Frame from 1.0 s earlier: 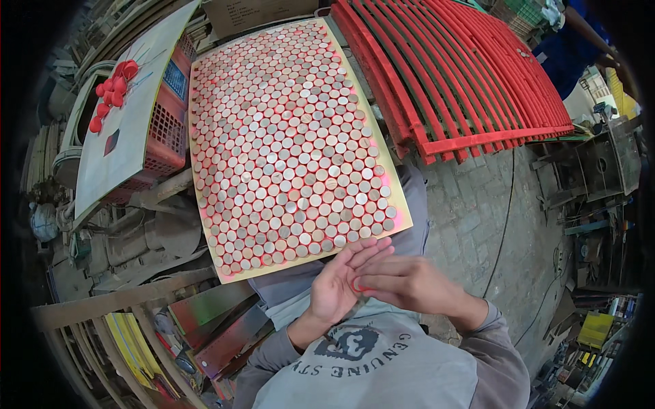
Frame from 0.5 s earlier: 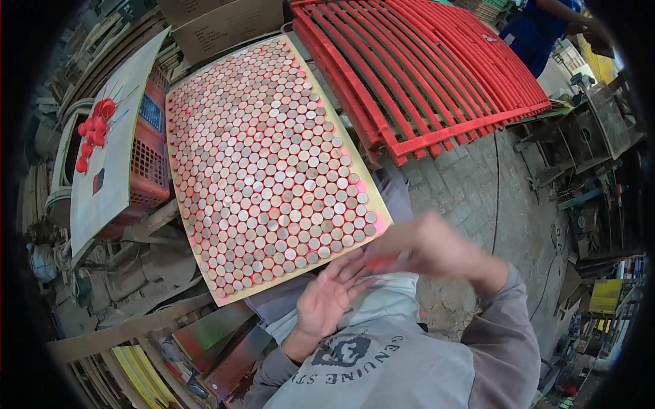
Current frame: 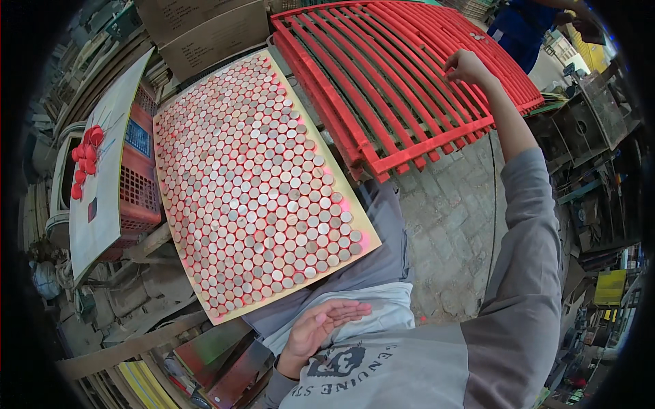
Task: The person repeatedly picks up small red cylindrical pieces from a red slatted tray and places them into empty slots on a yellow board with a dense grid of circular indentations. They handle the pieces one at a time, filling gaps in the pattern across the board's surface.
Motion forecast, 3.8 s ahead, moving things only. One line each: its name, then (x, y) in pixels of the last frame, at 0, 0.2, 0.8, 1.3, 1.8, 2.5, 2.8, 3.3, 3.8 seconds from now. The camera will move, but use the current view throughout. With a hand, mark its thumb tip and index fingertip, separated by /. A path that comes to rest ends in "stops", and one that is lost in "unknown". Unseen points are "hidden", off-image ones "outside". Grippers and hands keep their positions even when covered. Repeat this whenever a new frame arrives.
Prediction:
small red cylindrical piece: (448, 77) (440, 79) stops
left hand: (324, 313)/(358, 302) (326, 308)/(357, 297) (332, 309)/(361, 295) (320, 338)/(322, 301) (333, 274)/(298, 225) (336, 281)/(295, 224) (320, 287)/(278, 229) (321, 290)/(275, 232) (267, 308)/(206, 268)
right hand: (448, 79)/(446, 70) (439, 84)/(437, 72) (439, 85)/(438, 72) (467, 84)/(461, 56) (360, 274)/(368, 240) (366, 254)/(373, 228) (368, 251)/(372, 232) (366, 257)/(372, 235) (315, 290)/(299, 231)

